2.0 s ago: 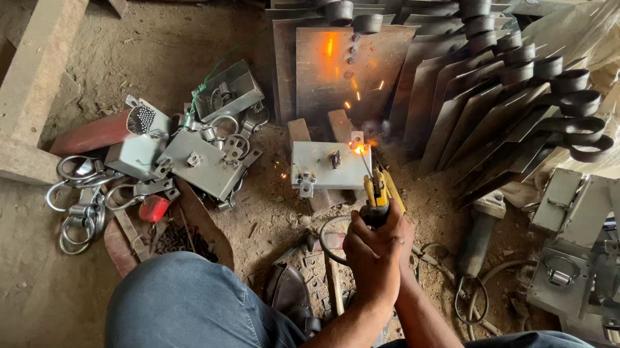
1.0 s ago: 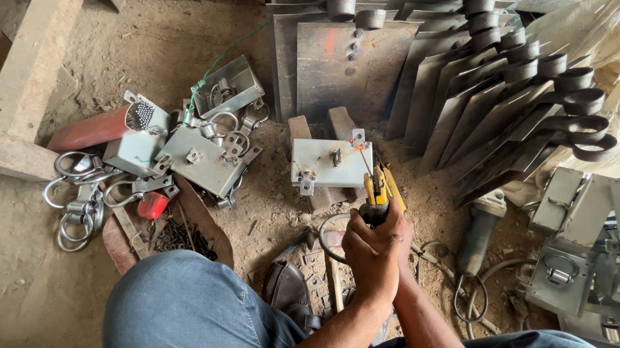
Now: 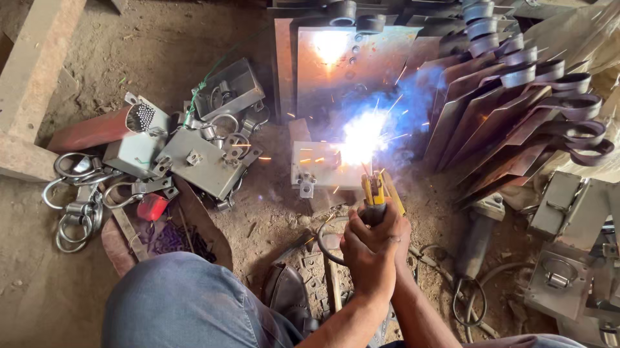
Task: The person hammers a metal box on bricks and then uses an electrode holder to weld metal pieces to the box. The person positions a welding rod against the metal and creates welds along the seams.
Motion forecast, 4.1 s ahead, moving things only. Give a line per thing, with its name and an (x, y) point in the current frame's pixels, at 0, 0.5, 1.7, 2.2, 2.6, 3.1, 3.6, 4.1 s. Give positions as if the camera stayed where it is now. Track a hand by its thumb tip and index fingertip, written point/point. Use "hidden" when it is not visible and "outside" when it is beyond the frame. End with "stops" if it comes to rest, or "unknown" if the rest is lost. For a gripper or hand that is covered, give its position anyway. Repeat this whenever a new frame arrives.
yellow and black electrode holder: (374, 202) (404, 196) (402, 187) (395, 188) (409, 188) (449, 205) (429, 233) (399, 222)
left hand: (400, 230)/(352, 216) (411, 240)/(371, 208) (412, 244)/(372, 210) (405, 245)/(368, 215) (411, 240)/(372, 206) (431, 258)/(419, 241) (334, 326)/(344, 263) (302, 291)/(306, 259)
right hand: (354, 216)/(370, 214) (376, 203)/(394, 204) (378, 193)/(391, 197) (370, 196)/(383, 201) (384, 190)/(397, 189) (422, 205)/(439, 204) (416, 222)/(417, 229) (411, 226)/(409, 233)

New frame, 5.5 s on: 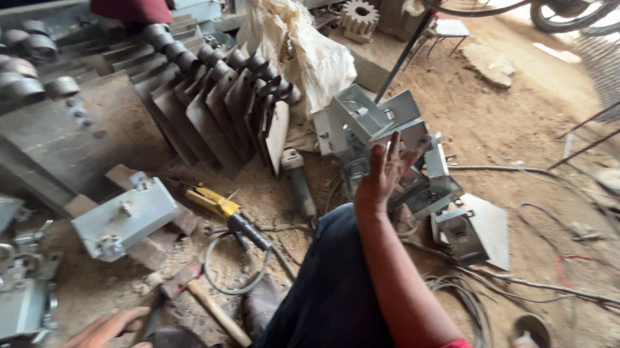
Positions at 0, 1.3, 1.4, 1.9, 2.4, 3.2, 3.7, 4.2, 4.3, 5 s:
left hand: (150, 345)/(150, 306) (126, 316)/(100, 276) (149, 341)/(142, 302) (153, 335)/(144, 294) (151, 339)/(146, 297) outside/(144, 307) outside/(144, 312) (139, 325)/(98, 255) (125, 319)/(81, 246) (57, 212)/(58, 231)
right hand: (383, 146)/(416, 126) (321, 159)/(328, 136) (301, 180)/(302, 153) (287, 200)/(287, 175) (285, 202)/(285, 177) (323, 163)/(357, 122) (303, 171)/(323, 132) (271, 191)/(270, 142) (264, 198)/(255, 150) (230, 230)/(210, 201)

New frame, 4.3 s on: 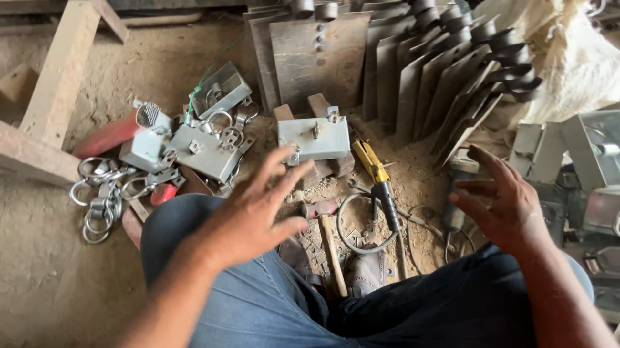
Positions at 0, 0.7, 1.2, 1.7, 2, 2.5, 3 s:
grey metal box with tabs: (314, 138) (314, 138) (314, 138) (324, 139) (336, 129) (305, 124) (315, 147)
left hand: (309, 227)/(317, 155) (272, 110)/(263, 123) (278, 118)/(274, 133) (280, 131)/(288, 136) (305, 107)/(309, 114) (310, 110)/(315, 108) (300, 136)/(302, 124)
right hand: (454, 201)/(477, 149) (397, 207)/(391, 169) (397, 209)/(391, 174) (411, 210)/(406, 176) (404, 214)/(400, 182) (404, 211)/(400, 180) (500, 122)/outside

